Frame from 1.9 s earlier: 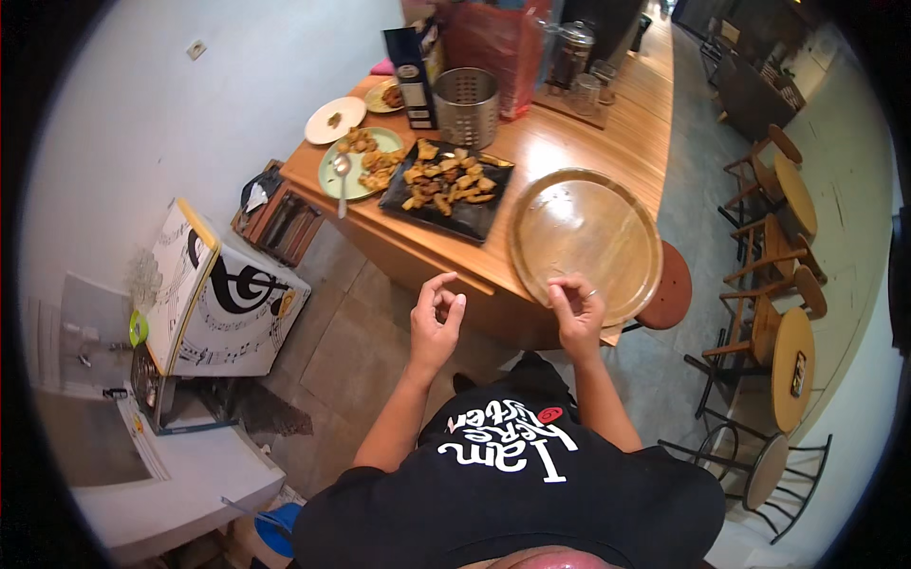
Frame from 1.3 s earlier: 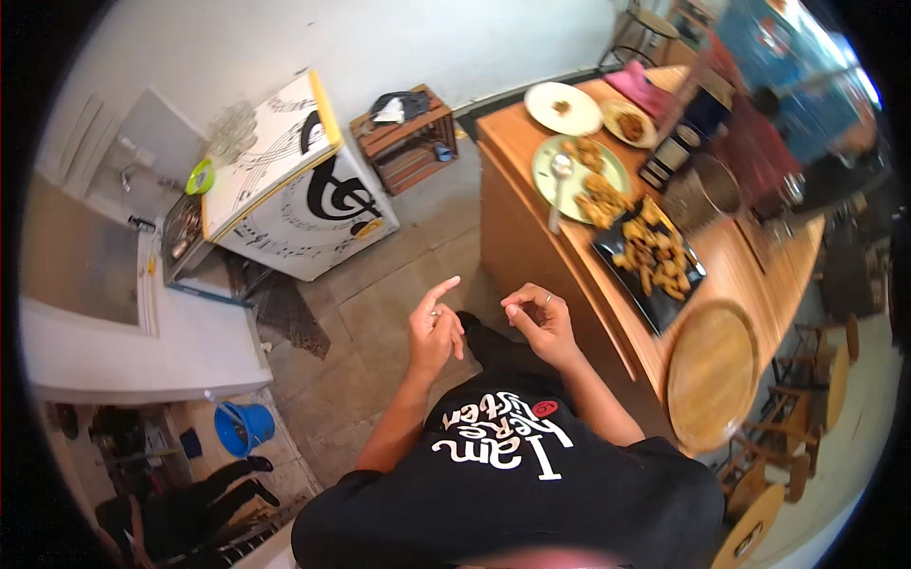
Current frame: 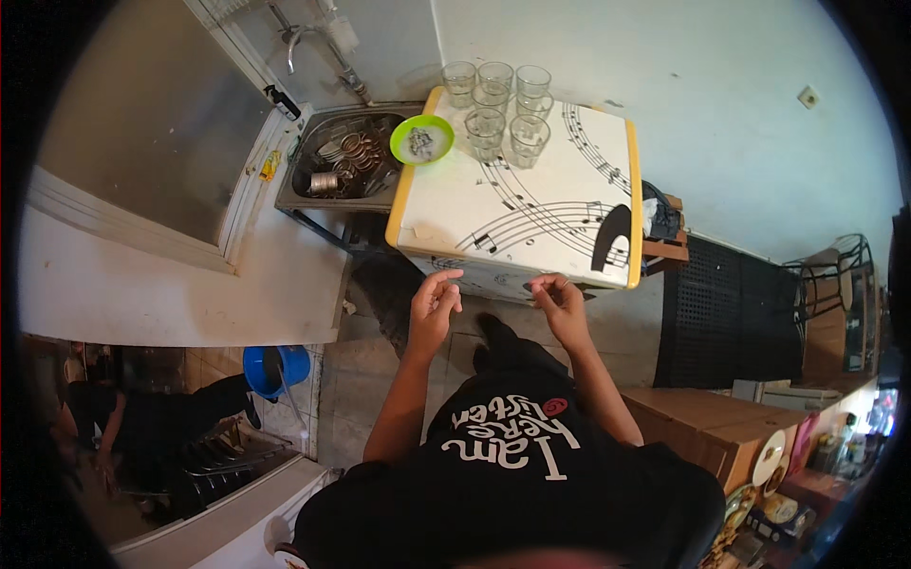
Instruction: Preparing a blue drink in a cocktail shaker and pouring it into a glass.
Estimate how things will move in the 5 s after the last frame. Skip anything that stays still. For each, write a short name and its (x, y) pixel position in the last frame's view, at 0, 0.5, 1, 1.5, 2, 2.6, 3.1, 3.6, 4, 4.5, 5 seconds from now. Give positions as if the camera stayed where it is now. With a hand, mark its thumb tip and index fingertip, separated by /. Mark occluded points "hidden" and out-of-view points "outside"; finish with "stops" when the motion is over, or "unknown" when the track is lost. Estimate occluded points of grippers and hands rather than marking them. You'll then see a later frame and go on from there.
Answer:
clear drinking glass: (484, 135) (484, 135) (484, 153) (490, 217) (583, 292) (716, 352) (795, 333) (828, 338) (849, 332) (863, 350) (873, 382)
left hand: (455, 286)/(459, 271) (428, 219)/(434, 209) (422, 199)/(429, 191) (470, 259)/(493, 194) (559, 325)/(584, 272) (691, 371)/(708, 327) (775, 342)/(788, 324) (812, 343)/(822, 336) (835, 337)/(842, 330) (850, 349)/(856, 353) (863, 380)/(866, 388)
right hand: (534, 285)/(531, 285) (479, 161)/(492, 142) (482, 175)/(489, 172) (481, 248)/(491, 244) (564, 316)/(615, 303) (689, 361)/(723, 346) (778, 334)/(792, 340) (818, 336)/(824, 346) (842, 331)/(845, 339) (857, 345)/(858, 361) (867, 375)/(867, 394)

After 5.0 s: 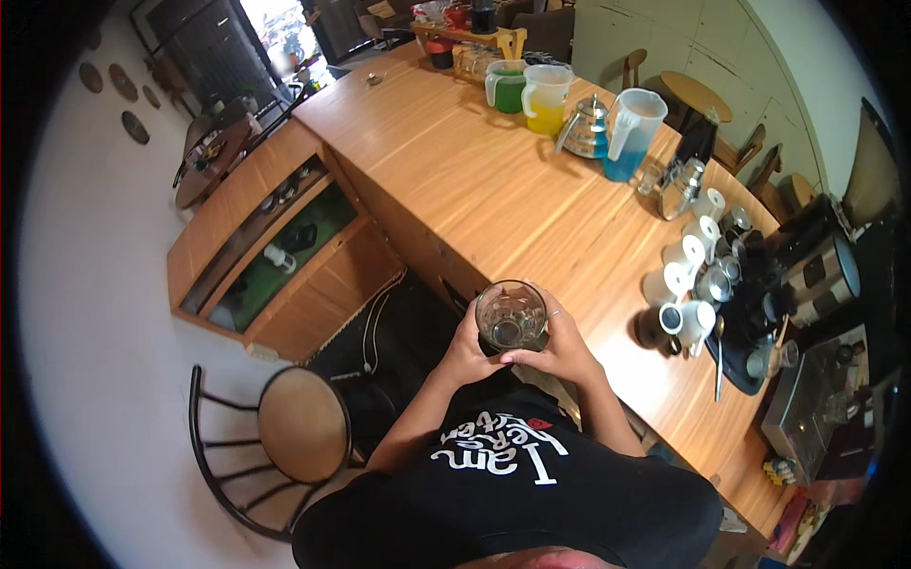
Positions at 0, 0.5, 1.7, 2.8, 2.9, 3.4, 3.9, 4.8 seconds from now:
clear drinking glass: (510, 319) (496, 211) (492, 167) stops
steel cocktail shaker cup: (672, 199) (672, 199) (672, 199) (679, 201) (663, 204) (555, 234) (545, 244) (542, 254)
steel cocktail shaker lid: (688, 176) (688, 176) (688, 176) (691, 188) (675, 192) (578, 218) (569, 216) (558, 212)
left hand: (524, 359)/(498, 287) (501, 258)/(497, 206) (494, 209)/(496, 162) (472, 208)/(462, 185) (489, 227)/(484, 210) (546, 261)/(557, 196) (544, 265)/(552, 207) (540, 272)/(555, 217)
right hand: (504, 359)/(525, 280) (484, 244)/(519, 201) (497, 201)/(526, 184) (665, 183)/(703, 194) (648, 190)/(688, 198) (545, 223)/(593, 221) (539, 209)/(575, 214) (527, 232)/(560, 209)

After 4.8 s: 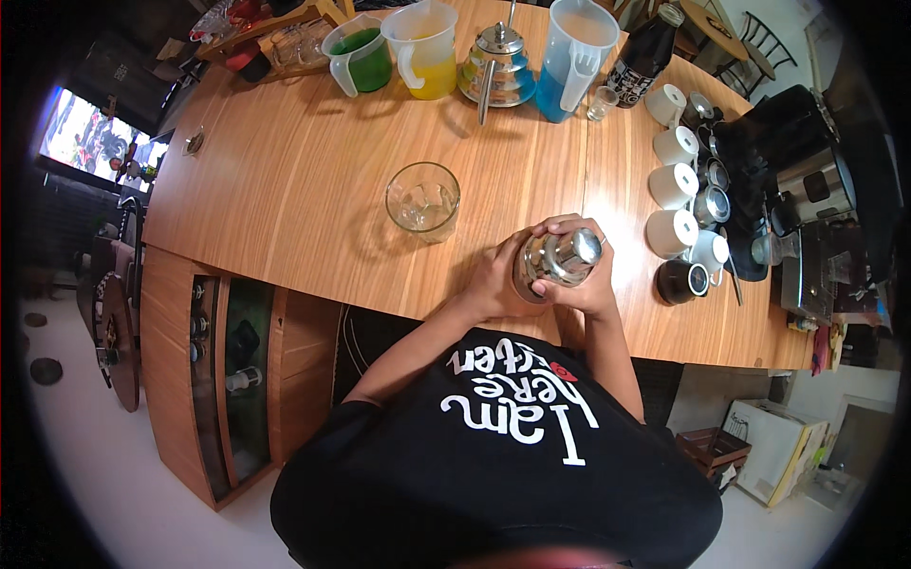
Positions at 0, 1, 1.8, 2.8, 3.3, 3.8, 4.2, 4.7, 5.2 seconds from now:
steel cocktail shaker cup: (535, 269) (515, 357) (447, 393) (440, 448) (443, 448) (432, 457) (449, 449) (441, 465) (421, 426)
steel cocktail shaker lid: (568, 255) (559, 358) (455, 369) (447, 436) (428, 403) (441, 438) (442, 442) (465, 442) (520, 269)
left hand: (550, 298)/(536, 226) (528, 390)/(547, 322) (491, 399)/(453, 327) (475, 437)/(473, 360) (468, 438)/(473, 363) (479, 449)/(471, 384) (475, 441)/(475, 378) (461, 460)/(487, 384) (479, 406)/(438, 366)
right hand: (533, 287)/(553, 231) (525, 393)/(510, 328) (436, 385)/(434, 330) (462, 447)/(433, 412) (448, 432)/(410, 382) (447, 457)/(424, 408) (467, 460)/(419, 431) (512, 465)/(441, 422) (499, 281)/(527, 236)

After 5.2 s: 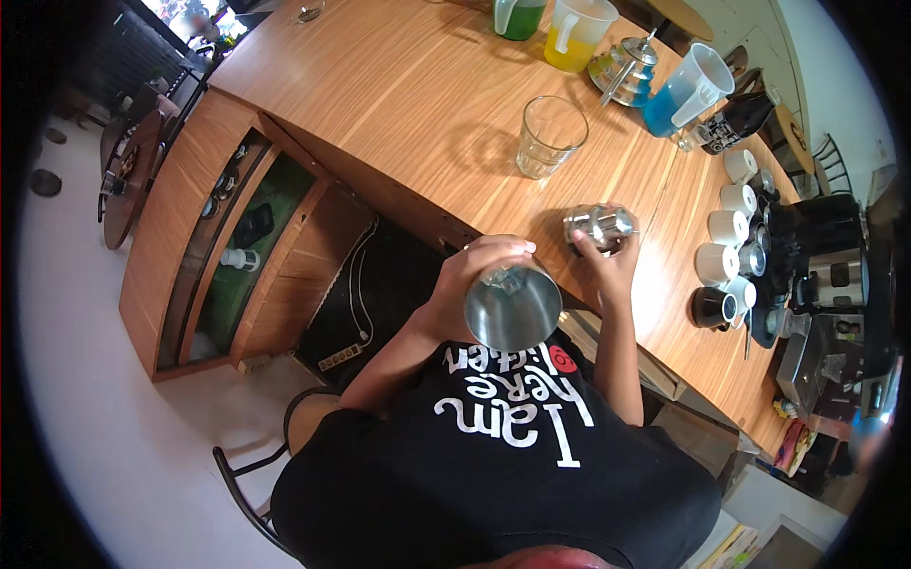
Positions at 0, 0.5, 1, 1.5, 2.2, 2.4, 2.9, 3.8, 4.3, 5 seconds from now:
steel cocktail shaker cup: (511, 303) (508, 270) (534, 280) (525, 274) (545, 265) (538, 273) (501, 299) (503, 298) (503, 295) (500, 288)
steel cocktail shaker lid: (599, 229) (562, 227) stops
plastic pitcher of blue liquid: (688, 91) (688, 91) (695, 88) (689, 127) (702, 226) (691, 257) (634, 277) (618, 276) (616, 270) (610, 254)
left hand: (530, 333)/(528, 263) (540, 313)/(521, 229) (567, 319)/(539, 239) (557, 311)/(525, 233) (559, 311)/(553, 224) (555, 320)/(550, 226) (526, 345)/(513, 253) (527, 342)/(511, 252) (525, 340)/(509, 253) (519, 334)/(501, 246)
right hand: (578, 232)/(612, 207) (548, 250)/(586, 194) (691, 84)/(680, 91) (704, 155)/(691, 155) (769, 291)/(756, 266) (797, 289)/(769, 268) (746, 286)/(747, 239) (691, 273)/(722, 219) (688, 264)/(725, 223) (670, 258)/(714, 211)

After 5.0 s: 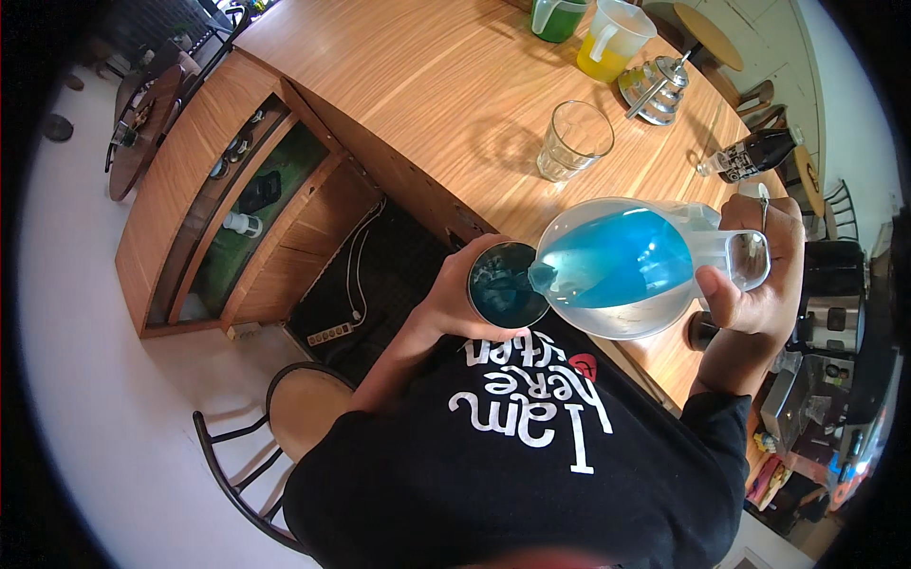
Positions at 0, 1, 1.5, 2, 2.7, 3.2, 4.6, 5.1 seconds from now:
steel cocktail shaker cup: (507, 284) (510, 285) (523, 277) (545, 274) (541, 262) (537, 267) (519, 280) (504, 273)
plastic pitcher of blue liquid: (626, 266) (635, 264) (648, 262) (690, 228) (693, 179) (694, 181) (720, 120) (721, 118)
left hand: (519, 333)/(513, 243) (524, 335)/(516, 244) (533, 324)/(531, 236) (551, 321)/(554, 227) (548, 313)/(551, 219) (547, 318)/(547, 230) (534, 326)/(527, 244) (526, 317)/(507, 235)
right hand: (685, 278)/(730, 239) (694, 268)/(735, 242) (733, 259)/(733, 256) (770, 269)/(756, 247) (751, 229)/(735, 220) (697, 243)/(726, 264) (706, 115)/(723, 133) (653, 155)/(664, 159)

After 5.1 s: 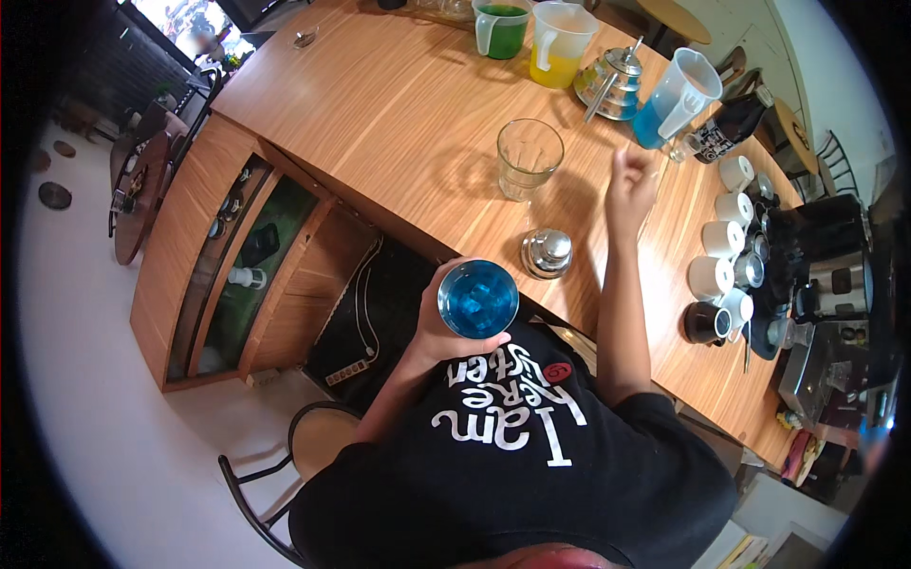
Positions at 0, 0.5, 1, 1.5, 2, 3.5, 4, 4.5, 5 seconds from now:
steel cocktail shaker cup: (477, 299) (500, 270) (537, 252) (532, 251) (525, 256) (528, 260) (524, 265) (534, 263) (534, 273)
steel cocktail shaker lid: (547, 252) (572, 252) (605, 243) (587, 237) (549, 240) (543, 242) (527, 253) (540, 243) (549, 248)
left hand: (504, 338)/(474, 263) (523, 301)/(495, 235) (556, 288)/(538, 223) (554, 285)/(537, 219) (554, 280)/(537, 217) (555, 285)/(536, 217) (552, 291)/(548, 238) (565, 289)/(544, 221) (525, 250)/(529, 197)
right hand: (615, 155)/(628, 157) (550, 265)/(584, 230) (579, 252)/(622, 215) (564, 254)/(596, 205) (520, 256)/(546, 213) (548, 257)/(561, 186) (519, 249)/(515, 233) (525, 222)/(525, 201) (577, 240)/(546, 200)

